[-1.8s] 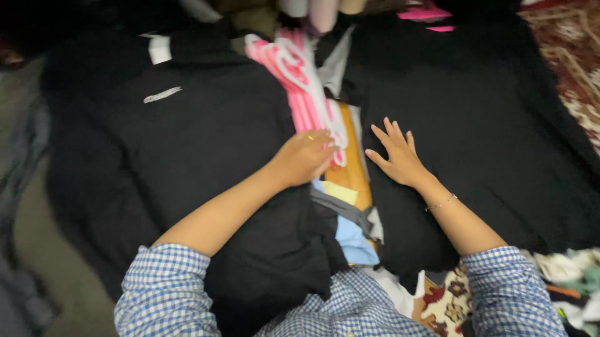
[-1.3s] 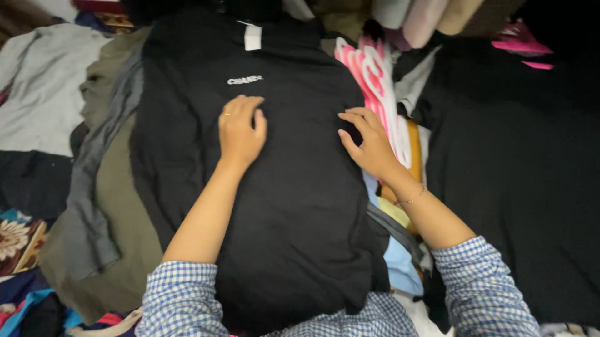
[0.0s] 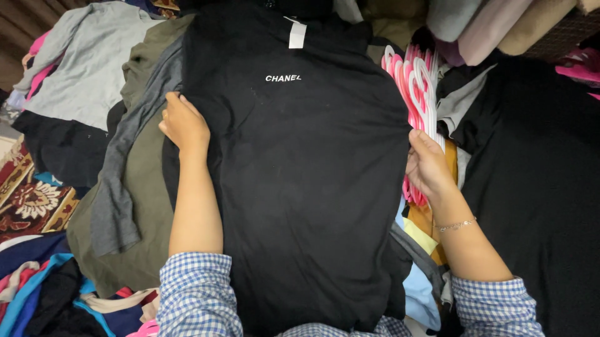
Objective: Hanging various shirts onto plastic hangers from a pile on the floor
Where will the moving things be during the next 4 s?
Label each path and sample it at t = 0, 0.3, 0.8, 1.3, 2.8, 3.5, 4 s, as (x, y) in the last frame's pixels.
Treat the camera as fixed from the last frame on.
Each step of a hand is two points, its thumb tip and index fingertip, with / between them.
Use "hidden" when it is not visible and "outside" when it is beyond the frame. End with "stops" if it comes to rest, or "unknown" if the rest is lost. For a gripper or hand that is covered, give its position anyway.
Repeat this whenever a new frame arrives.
black CHANEL t-shirt: (298, 168) (298, 170) (293, 173) (306, 179) (503, 161) (455, 235) (437, 227)
left hand: (180, 98)/(177, 98) (179, 98)/(178, 97) (177, 119)/(159, 87) (174, 109)/(171, 102) (343, 123)/(381, 88) (357, 217)/(345, 200) (409, 161)/(394, 130)
right hand: (413, 133)/(405, 137) (409, 133)/(401, 136) (392, 170)/(392, 127) (464, 134)/(460, 119) outside outside/(569, 281) (555, 205)/(547, 220)

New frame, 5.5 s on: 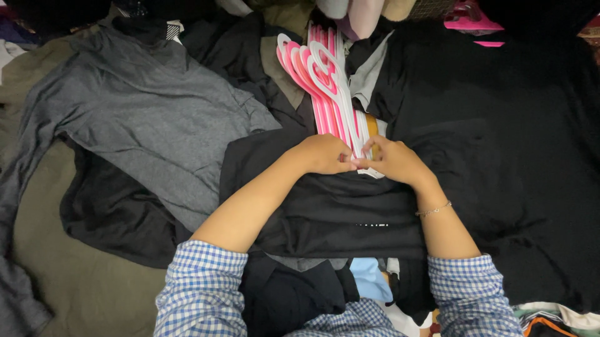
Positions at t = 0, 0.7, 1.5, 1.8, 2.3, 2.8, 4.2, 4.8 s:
black CHANEL t-shirt: (352, 211) (352, 211) (352, 211) (352, 211) (352, 211) (352, 211) (361, 201) (362, 197)
white plastic hanger: (343, 95) (345, 94) (323, 84) (307, 82) (348, 129) (374, 130) (436, 94) (427, 108)
left hand: (354, 168)/(345, 168) (358, 138)/(349, 145) (312, 99)/(318, 93) (284, 92)/(293, 85) (309, 127)/(325, 132) (316, 104)/(330, 107) (318, 106)/(326, 98) (316, 119)/(317, 114)
right hand: (356, 165)/(366, 154) (359, 154)/(362, 137) (370, 141)/(365, 131) (392, 121)/(393, 116) (365, 162)/(391, 102) (376, 167)/(398, 106) (417, 132)/(459, 98) (408, 142)/(449, 102)

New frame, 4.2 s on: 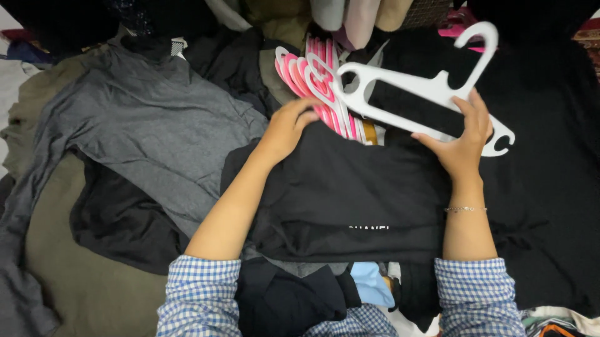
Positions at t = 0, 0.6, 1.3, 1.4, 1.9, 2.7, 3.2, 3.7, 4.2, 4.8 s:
black CHANEL t-shirt: (356, 201) (358, 198) (357, 202) (357, 204) (353, 205) (351, 206) (344, 203) (349, 200) (351, 200) (354, 198)
white plastic hanger: (429, 98) (421, 113) (408, 116) (406, 117) (384, 122) (361, 130) (363, 117) (356, 112) (358, 112) (356, 106)
left hand: (316, 113)/(324, 105) (315, 125)/(315, 120) (337, 118)/(333, 115) (341, 118)/(338, 115) (343, 115)/(340, 110) (332, 132)/(316, 120) (338, 130)/(317, 118) (333, 123)/(307, 119) (335, 123)/(307, 119) (331, 119)/(304, 118)
right hand: (414, 135)/(453, 101) (406, 146)/(444, 105) (397, 153)/(430, 108) (396, 154)/(427, 108) (377, 161)/(407, 113) (349, 170)/(374, 125) (353, 156)/(358, 153) (379, 148)/(382, 155) (396, 149)/(408, 167) (416, 135)/(428, 158)

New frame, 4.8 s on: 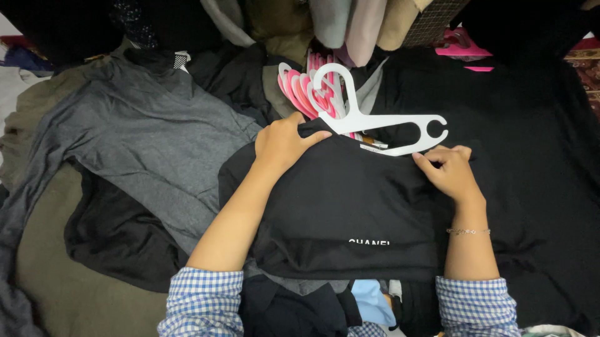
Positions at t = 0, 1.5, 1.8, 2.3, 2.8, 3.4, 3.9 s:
black CHANEL t-shirt: (352, 215) (358, 213) (357, 213) (357, 214) (353, 214) (359, 215) (363, 211)
white plastic hanger: (354, 124) (359, 125) (360, 126) (359, 140) (363, 144) (382, 138) (383, 130)
left hand: (330, 136)/(302, 134) (331, 138)/(307, 130) (331, 137)/(307, 128) (331, 142)/(310, 137) (333, 140)/(314, 140) (327, 147)/(306, 134) (320, 134)/(306, 131)
right hand: (413, 153)/(424, 175) (443, 140)/(449, 124) (448, 137)/(450, 129) (435, 144)/(444, 159) (361, 164)/(373, 141) (410, 146)/(407, 141) (437, 149)/(450, 127)

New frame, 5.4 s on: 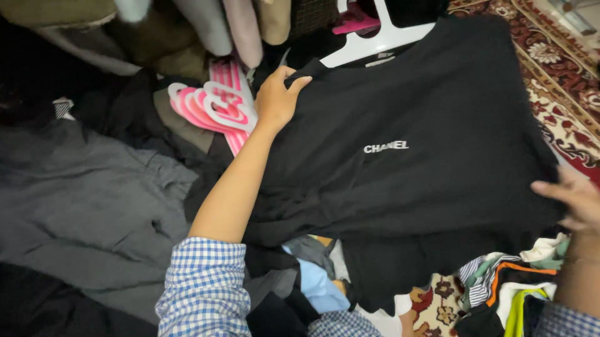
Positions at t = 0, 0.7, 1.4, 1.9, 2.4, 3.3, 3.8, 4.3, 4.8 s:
black CHANEL t-shirt: (398, 164) (416, 166) (399, 129) (393, 141) (394, 137) (388, 137) (392, 124) stops
white plastic hanger: (377, 42) (369, 76) outside (371, 25) (364, 30) (364, 25) stops
left hand: (307, 77)/(296, 77) (321, 95)/(318, 89) (322, 34)/(329, 17) (319, 49)/(333, 32) (320, 62)/(330, 37) (313, 62)/(313, 54) (333, 102)/(332, 76) (334, 100)/(330, 75) (338, 98)/(331, 80)
right hand: (537, 188)/(531, 164) (500, 167)/(513, 148) (504, 152)/(516, 139) (492, 162)/(502, 148) (491, 164)/(500, 150) (491, 162)/(498, 150) (481, 114)/(490, 108) (592, 44)/(583, 30) (524, 116)/(526, 109)

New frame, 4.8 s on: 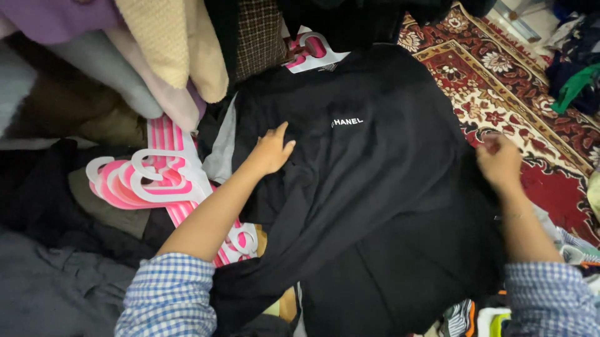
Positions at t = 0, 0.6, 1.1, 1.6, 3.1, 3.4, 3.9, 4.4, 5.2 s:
black CHANEL t-shirt: (356, 164) (354, 179) (343, 185) (360, 223) (393, 226) (382, 228) (382, 228) (379, 217) (384, 203)
left hand: (293, 142)/(285, 122) (289, 235)/(264, 238) (267, 244)/(270, 237) (296, 315)/(304, 302) outside outside (270, 202)/(276, 179) (233, 184)/(243, 171) (287, 181)/(285, 165)
right hand: (481, 146)/(483, 139) (452, 174)/(464, 184) (452, 187)/(446, 195) (477, 240)/(497, 240) (582, 211)/(588, 215) (552, 215)/(566, 216) (364, 218)/(363, 202) (306, 231)/(307, 207) (321, 193)/(324, 170)

